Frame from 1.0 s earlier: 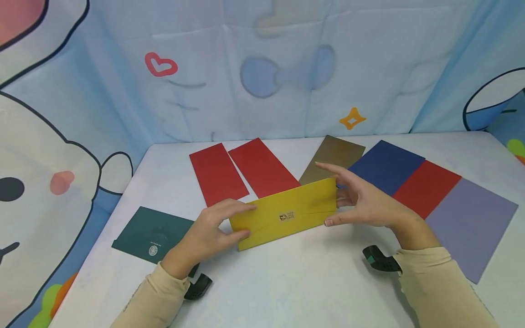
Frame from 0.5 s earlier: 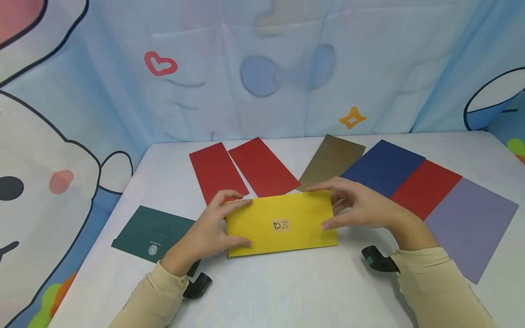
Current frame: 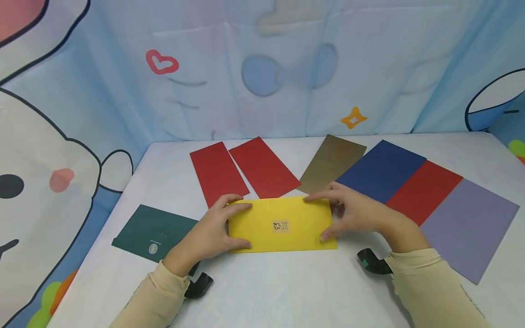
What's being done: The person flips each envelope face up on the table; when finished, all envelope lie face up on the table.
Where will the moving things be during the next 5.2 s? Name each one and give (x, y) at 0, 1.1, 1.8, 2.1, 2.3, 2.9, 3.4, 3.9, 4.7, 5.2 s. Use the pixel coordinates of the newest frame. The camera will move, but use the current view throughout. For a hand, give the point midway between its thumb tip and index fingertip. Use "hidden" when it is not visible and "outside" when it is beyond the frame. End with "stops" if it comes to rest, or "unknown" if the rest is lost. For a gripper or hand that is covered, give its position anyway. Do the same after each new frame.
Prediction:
yellow envelope: (281, 224) (281, 228) (274, 232) (261, 236) (257, 238) (257, 240) (267, 249) (192, 225) (172, 211) (172, 211)
red envelope: (219, 173) (219, 173) (219, 173) (219, 173) (219, 173) (219, 173) (219, 173) (219, 173) (219, 173) (234, 183)
left hand: (266, 223) (265, 229) (257, 230) (245, 229) (248, 229) (257, 234) (264, 240) (197, 224) (233, 190) (247, 205)

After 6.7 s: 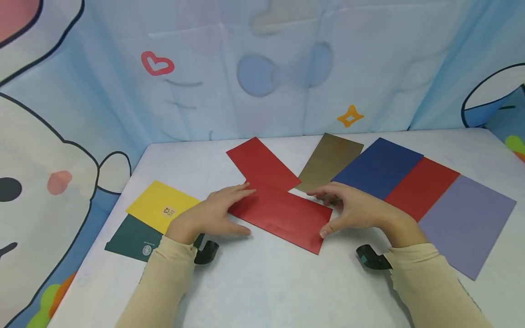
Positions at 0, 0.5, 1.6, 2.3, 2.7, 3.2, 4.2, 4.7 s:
red envelope: (281, 217) (287, 224) (290, 226) (292, 220) (292, 216) (291, 213) (287, 195) (286, 202)
left hand: (269, 210) (262, 231) (268, 233) (268, 224) (267, 219) (265, 214) (257, 196) (262, 201)
right hand: (326, 210) (326, 210) (327, 210) (327, 208) (332, 215) (336, 216) (339, 176) (332, 188)

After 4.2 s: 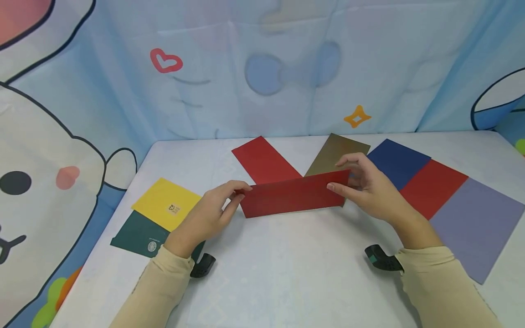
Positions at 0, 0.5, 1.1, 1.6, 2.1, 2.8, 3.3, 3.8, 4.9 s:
red envelope: (294, 194) (292, 201) (285, 213) (283, 219) (268, 213) (243, 201) (228, 192) (214, 180) (214, 180)
gold envelope: (336, 165) (336, 165) (336, 165) (336, 165) (336, 165) (336, 165) (336, 165) (336, 165) (323, 182)
left hand: (263, 195) (268, 200) (265, 207) (263, 213) (266, 208) (269, 207) (275, 216) (255, 203) (270, 202)
right hand: (346, 177) (339, 189) (331, 208) (328, 215) (315, 217) (331, 198) (333, 200) (333, 203) (327, 220)

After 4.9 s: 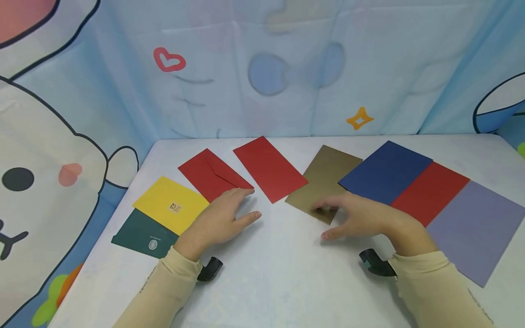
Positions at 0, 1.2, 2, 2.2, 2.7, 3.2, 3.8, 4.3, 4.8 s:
gold envelope: (325, 183) (306, 214) (293, 235) (287, 232) (289, 225) (291, 230) (286, 222) (280, 213) (283, 205)
left hand: (271, 202) (274, 205) (279, 210) (278, 210) (279, 213) (279, 215) (280, 215) (280, 213) (272, 203)
right hand: (328, 221) (329, 220) (326, 229) (325, 229) (330, 233) (341, 236) (337, 227) (337, 211) (343, 200)

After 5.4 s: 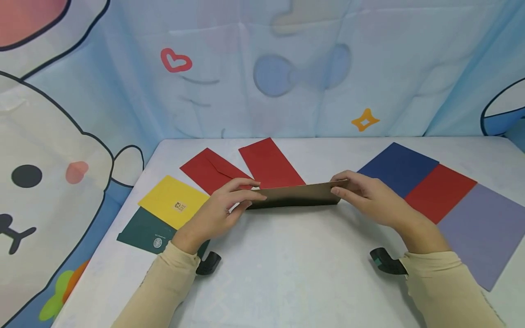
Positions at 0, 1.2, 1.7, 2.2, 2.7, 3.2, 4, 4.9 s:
gold envelope: (294, 196) (290, 211) (288, 220) (289, 208) (292, 215) (293, 213) (300, 192) (316, 169)
left hand: (273, 201) (272, 205) (273, 215) (274, 213) (277, 211) (275, 206) stops
right hand: (344, 189) (334, 200) (328, 218) (339, 199) (327, 210) (318, 218) (312, 224) (329, 200)

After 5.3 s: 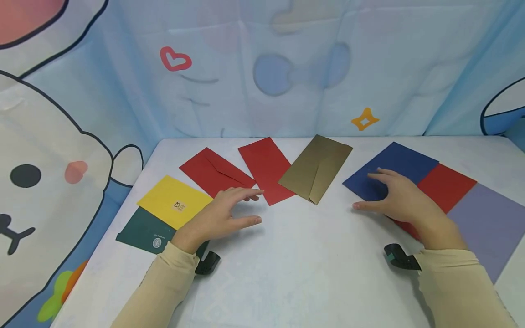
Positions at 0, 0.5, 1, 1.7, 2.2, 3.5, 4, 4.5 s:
dark blue envelope: (390, 176) (384, 177) (382, 170) (361, 175) (320, 202) (301, 224) (294, 224) (295, 222)
left hand: (276, 206) (277, 206) (277, 206) (277, 205) (279, 205) (282, 219) (277, 222) (278, 221)
right hand: (372, 190) (376, 195) (375, 188) (357, 190) (302, 224) (343, 219) (337, 235) (337, 231)

